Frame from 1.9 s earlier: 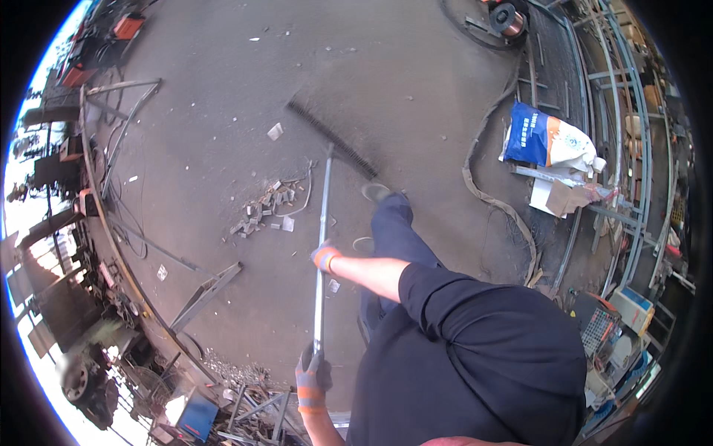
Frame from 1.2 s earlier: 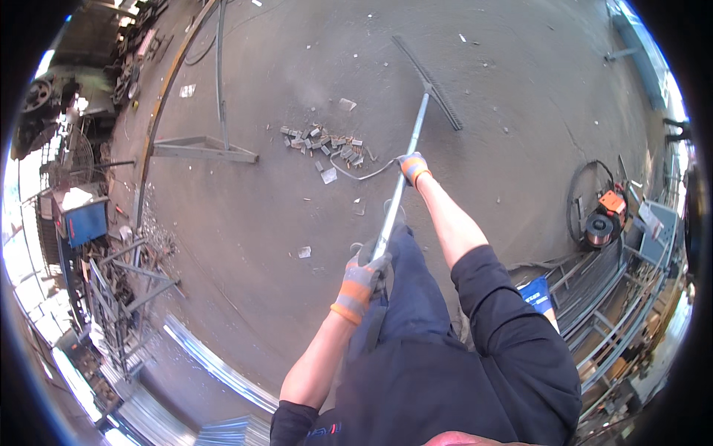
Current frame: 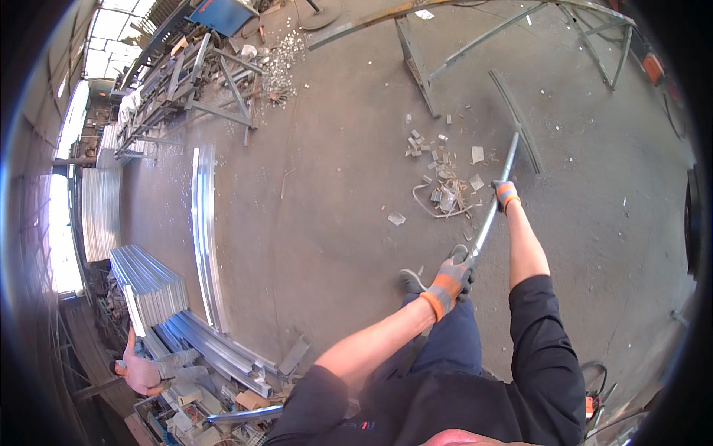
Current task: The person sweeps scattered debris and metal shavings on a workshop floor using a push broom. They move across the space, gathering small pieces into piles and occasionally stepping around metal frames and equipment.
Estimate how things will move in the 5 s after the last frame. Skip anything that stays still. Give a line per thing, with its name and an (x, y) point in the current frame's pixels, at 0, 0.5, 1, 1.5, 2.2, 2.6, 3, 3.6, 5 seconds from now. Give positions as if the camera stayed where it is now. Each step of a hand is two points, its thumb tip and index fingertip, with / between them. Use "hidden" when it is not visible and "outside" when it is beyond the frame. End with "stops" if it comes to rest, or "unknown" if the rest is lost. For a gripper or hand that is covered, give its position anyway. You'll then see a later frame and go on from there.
push broom with metal handle: (505, 176) (412, 239) (462, 256) (405, 238) (347, 219) (372, 223) (330, 202) (313, 234) (293, 210)
pile of metal scraps and debris: (440, 178) (435, 186) (312, 101) stops
left hand: (471, 263)/(468, 269) (341, 332)/(343, 334) (336, 327)/(344, 319) (289, 279)/(297, 273) (225, 277)/(236, 266) (252, 252)/(265, 245) (182, 246)/(195, 229) (230, 197)/(241, 197) (260, 181)/(262, 182)
right hand: (486, 187)/(489, 193) (397, 268)/(396, 264) (425, 255)/(436, 258) (365, 248)/(367, 245) (321, 225)/(338, 224) (346, 233)/(349, 227) (283, 196)/(295, 205) (310, 234)/(316, 235) (284, 206)/(285, 208)

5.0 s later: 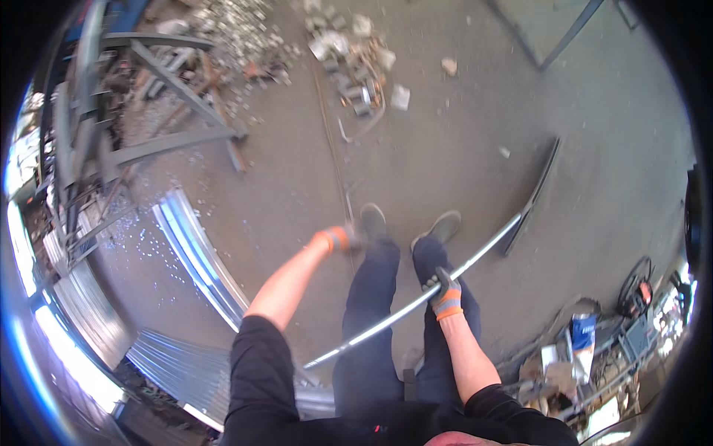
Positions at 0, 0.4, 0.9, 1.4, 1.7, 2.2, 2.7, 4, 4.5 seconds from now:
push broom with metal handle: (462, 269) (456, 248) (481, 275) (507, 253) (517, 243) (458, 250) (459, 263) (381, 272) (204, 54)
long thin metal rod: (332, 151) (334, 159) (255, 172) (66, 110) (73, 80) (104, 26) (104, 12) hidden hidden
pile of metal scraps and debris: (351, 67) (351, 67) (351, 67) (351, 67) (351, 67) (351, 67) (351, 67) (351, 67) (321, 22)
left hand: (363, 244)/(357, 238) (337, 153)/(324, 147) (270, 192)/(283, 173) (48, 112)/(49, 107) (65, 82)/(64, 84) (94, 14)/(98, 16) unknown
right hand: (439, 268)/(440, 270) (426, 260)/(429, 259) (462, 279)/(463, 281) (504, 243)/(507, 252) (525, 239)/(526, 244) (473, 258)/(471, 268) (474, 269)/(469, 280) (401, 197)/(398, 205) (261, 112)/(259, 115)

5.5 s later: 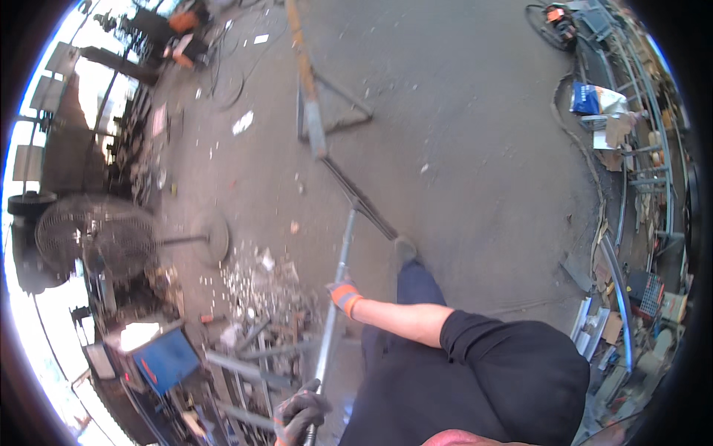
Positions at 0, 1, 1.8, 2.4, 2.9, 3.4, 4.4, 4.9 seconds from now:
push broom with metal handle: (342, 265) (267, 321) (227, 251) (205, 264) (214, 255) (203, 259) (475, 67) (501, 34)
long rusty metal trestle stand: (301, 56) (301, 56) (283, 27) (232, 47) (226, 21) stops
pile of metal scraps and debris: (276, 284) (246, 296) (224, 284) (224, 284) (224, 284) (224, 284) hidden hidden
left hand: (310, 401)/(314, 398) (282, 412)/(291, 403) (225, 364)/(240, 356) (219, 357)/(227, 352) (229, 328)/(233, 327) (205, 295)/(207, 296) (387, 56)/(388, 64) outside
right hand: (326, 284)/(332, 282) (287, 340)/(289, 337) (324, 137)/(346, 124) (267, 181)/(264, 176) (209, 190)/(205, 189) (425, 204)/(423, 201) (453, 82)/(443, 88) (514, 62)/(508, 64)

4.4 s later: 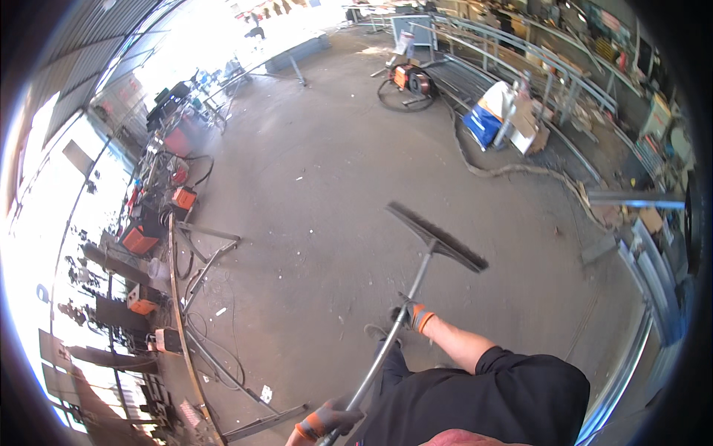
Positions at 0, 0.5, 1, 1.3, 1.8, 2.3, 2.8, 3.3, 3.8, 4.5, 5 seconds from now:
push broom with metal handle: (411, 295) (404, 228) (357, 155) (320, 113) (284, 103) (267, 113) (258, 137) (239, 121) (244, 135) (223, 151) (256, 151)
left hand: (359, 414)/(359, 397) (294, 263)/(312, 246) (269, 172)/(267, 173) (260, 153)/(261, 160) (268, 115)/(267, 119) (263, 106)/(264, 109) (259, 106)/(259, 111) (243, 109)/(246, 110) (245, 98)/(248, 103) (227, 129)/(231, 130) (262, 97)/(266, 100)
right hand: (401, 299)/(398, 310) (430, 223)/(427, 231) (381, 169)/(377, 172) (335, 121)/(335, 124) (290, 115)/(291, 116) (273, 128)/(275, 129) (269, 156)/(271, 158) (246, 134)/(248, 133) (258, 142)/(262, 145) (232, 165)/(231, 167) (271, 145)/(273, 155)

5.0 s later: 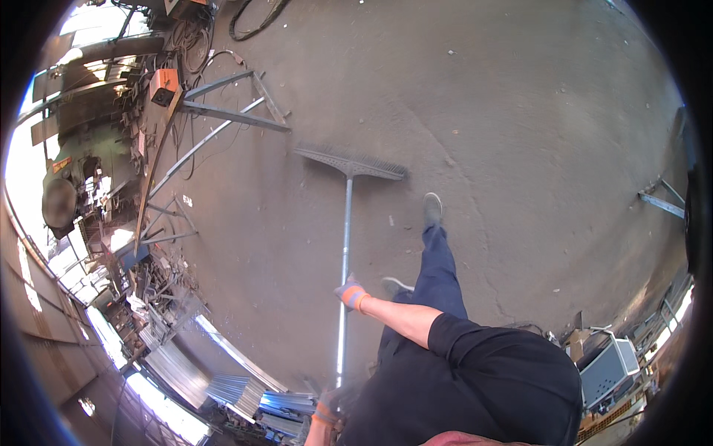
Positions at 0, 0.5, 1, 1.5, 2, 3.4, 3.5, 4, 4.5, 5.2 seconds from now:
push broom with metal handle: (346, 245) (456, 161) (339, 272) (339, 311) (379, 310) (360, 333) (367, 342) (354, 361) (320, 299) (262, 322)
left hand: (349, 386)/(353, 380) (407, 279)/(410, 278) (321, 364)/(327, 363) (320, 409)/(321, 400) (323, 366)/(324, 352) (311, 383)/(312, 373) (318, 385)/(320, 375) (308, 393)/(311, 383) (295, 358)/(295, 342) (269, 390)/(264, 381)
right hand: (337, 295)/(344, 271) (438, 167)/(437, 170) (344, 292)/(343, 287) (332, 325)/(341, 317) (381, 300)/(384, 300) (376, 312)/(381, 315) (389, 315)/(391, 320) (385, 330)/(387, 336) (343, 278)/(347, 281) (277, 321)/(282, 316)

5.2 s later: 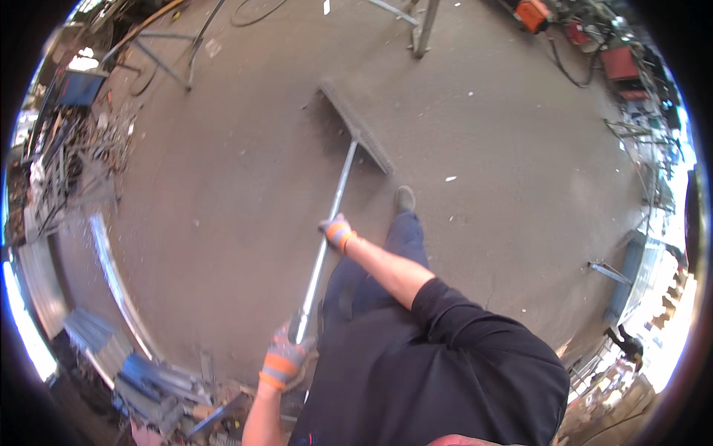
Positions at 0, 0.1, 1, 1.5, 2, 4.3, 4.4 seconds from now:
push broom with metal handle: (338, 201) (344, 197) (295, 165) (449, 141) (386, 145) (178, 208) (181, 208)
left hand: (311, 342)/(305, 319) (311, 343)/(303, 320) (234, 324)/(239, 305) (380, 184)/(373, 181) (315, 221)/(304, 224) (127, 296)/(131, 290) (129, 297)/(132, 289)
right hand: (323, 223)/(330, 219) (324, 227)/(339, 220) (274, 224)/(271, 220) (416, 157)/(417, 157) (352, 170)/(350, 167) (176, 229)/(185, 227) (180, 227)/(194, 224)

